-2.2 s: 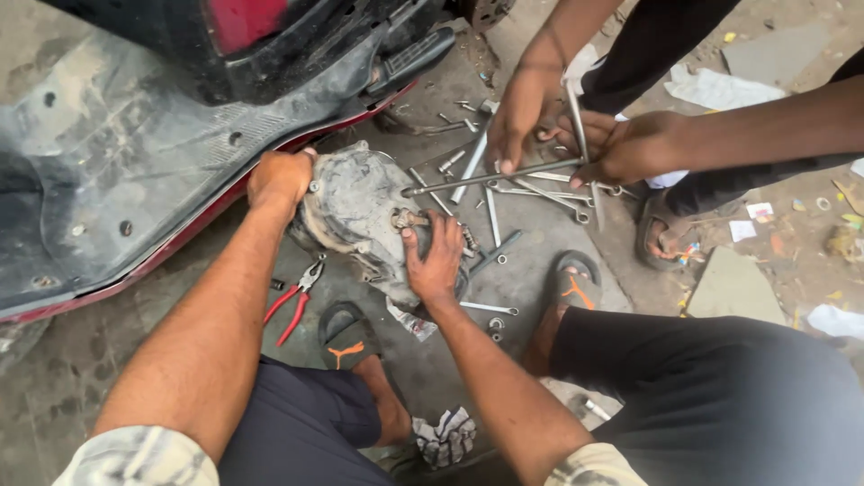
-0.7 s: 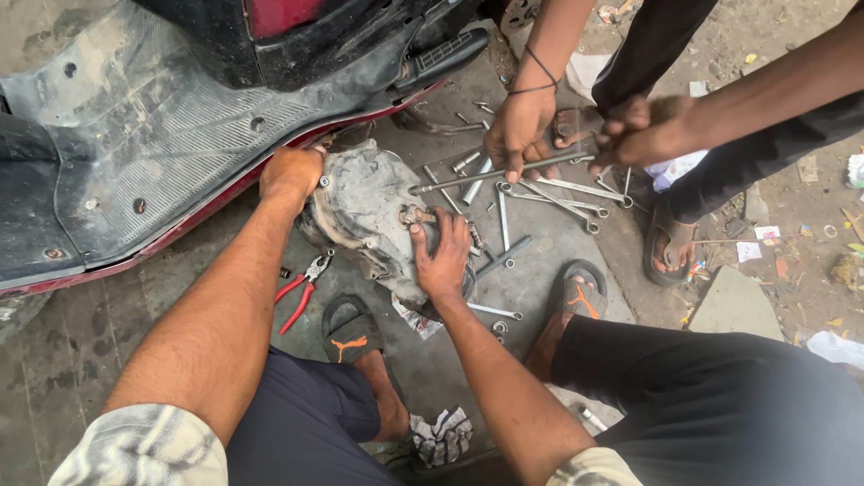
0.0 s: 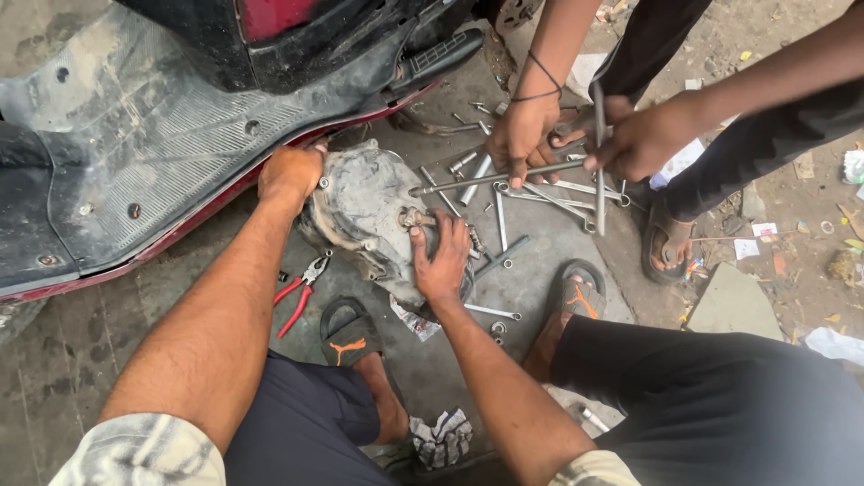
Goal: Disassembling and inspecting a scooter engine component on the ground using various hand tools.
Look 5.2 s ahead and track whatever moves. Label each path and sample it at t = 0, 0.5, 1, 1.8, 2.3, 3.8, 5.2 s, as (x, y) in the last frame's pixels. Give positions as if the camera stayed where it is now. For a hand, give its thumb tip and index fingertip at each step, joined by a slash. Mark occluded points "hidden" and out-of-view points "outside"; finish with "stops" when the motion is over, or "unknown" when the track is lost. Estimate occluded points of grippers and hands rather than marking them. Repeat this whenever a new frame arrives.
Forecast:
right hand: (414, 228)/(437, 209) (414, 227)/(436, 208) (413, 227)/(436, 207) (415, 229)/(435, 209) (413, 227)/(434, 209) (415, 226)/(435, 207) (446, 227)/(450, 204)

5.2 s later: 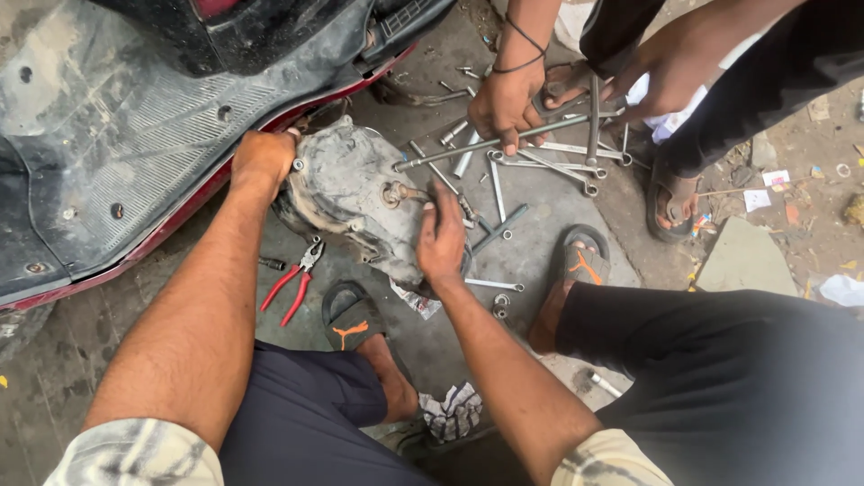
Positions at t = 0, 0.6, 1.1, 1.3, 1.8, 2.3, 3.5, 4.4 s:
grey metal engine cover with kick lever: (355, 196) (364, 197) (374, 197) (379, 197) (380, 198) (381, 196) (390, 185) (426, 193)
left hand: (295, 133)/(272, 151) (298, 126)/(275, 145) (312, 122)/(301, 142) (321, 119)/(312, 144) (327, 115)/(308, 140) (323, 117)/(304, 139) (321, 96)/(301, 120) (399, 68)/(389, 82)
right hand: (433, 204)/(435, 180) (470, 204)/(475, 195) (459, 209)/(476, 194) (462, 211)/(478, 191) (461, 215)/(481, 194) (482, 217)/(480, 205) (487, 212)/(494, 206) (466, 269)/(476, 219)

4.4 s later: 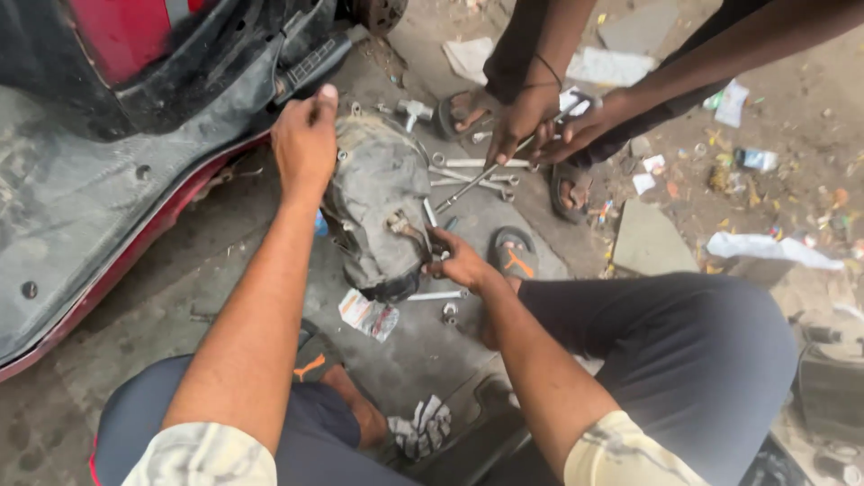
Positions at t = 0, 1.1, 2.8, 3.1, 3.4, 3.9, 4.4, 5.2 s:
grey metal engine cover with kick lever: (377, 207) (401, 277) (409, 252) (411, 249) (412, 253) (411, 263) (406, 259) (414, 265)
left hand: (335, 96)/(328, 110) (400, 176)/(392, 180) (402, 270)/(362, 259) (403, 262)/(367, 270) (404, 261)/(365, 270) (402, 258)/(362, 266) (406, 260)/(361, 268) (400, 302)/(381, 313)
right hand: (425, 273)/(427, 226) (442, 282)/(438, 297) (484, 281)/(473, 289) (440, 291)/(445, 277) (452, 276)/(452, 300) (453, 267)/(461, 279) (454, 270)/(457, 276) (454, 280)/(455, 290)

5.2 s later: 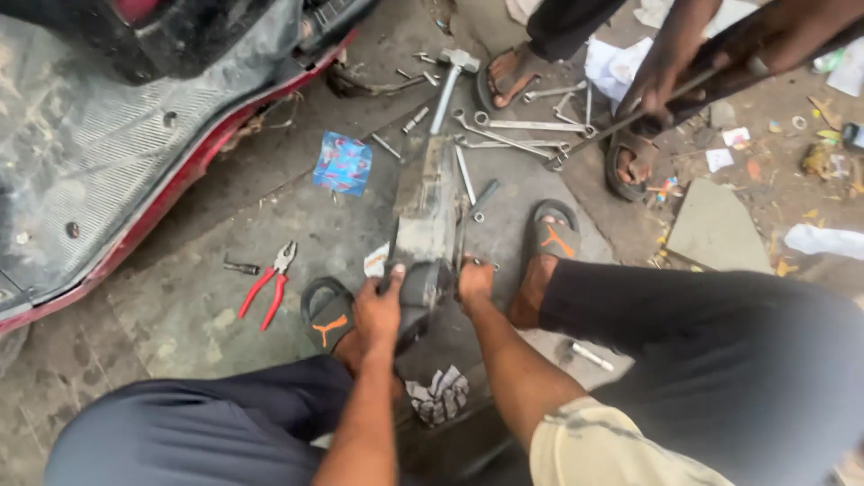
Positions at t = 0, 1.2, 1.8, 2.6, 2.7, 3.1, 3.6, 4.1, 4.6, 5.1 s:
grey metal engine cover with kick lever: (425, 232) (430, 227) (431, 219) (413, 214) (412, 225) stops
left hand: (403, 272)/(385, 279) (408, 239)/(401, 254) (409, 242)/(400, 249) (403, 283)/(420, 280) (407, 296)/(430, 288) (407, 295)/(433, 284) (412, 290)/(438, 272) (410, 288)/(437, 272) (413, 282)/(436, 269) (406, 282)/(433, 271)
right hand: (467, 250)/(467, 260) (470, 238)/(462, 249) (469, 236)/(461, 248) (422, 246)/(474, 218) (425, 246)/(460, 210) (402, 284)/(455, 217) (426, 279)/(433, 220) (420, 292)/(445, 227) (413, 279)/(447, 225) (403, 279)/(460, 231)

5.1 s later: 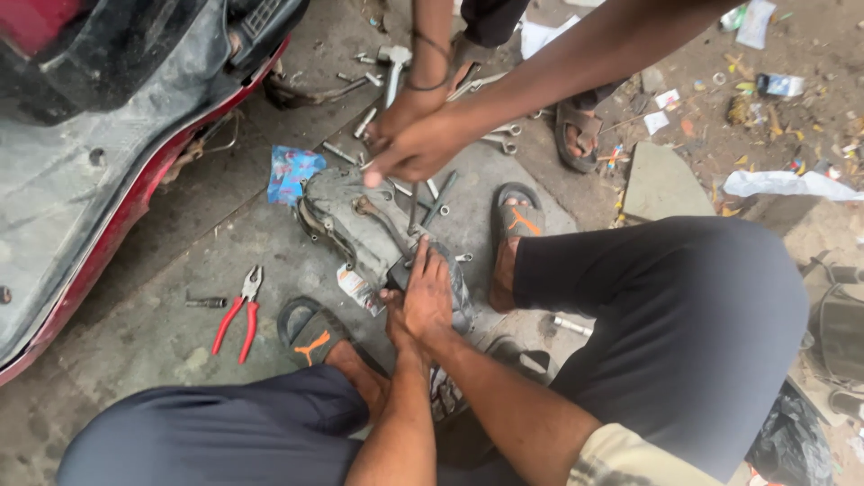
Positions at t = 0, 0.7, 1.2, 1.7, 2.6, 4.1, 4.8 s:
grey metal engine cover with kick lever: (378, 243) (355, 257) (346, 263) stops
left hand: (383, 296)/(409, 281) (375, 307)/(391, 303) (369, 305)/(388, 310) stops
right hand: (381, 293)/(430, 236) (375, 307)/(412, 245) (372, 308)/(414, 249) stops

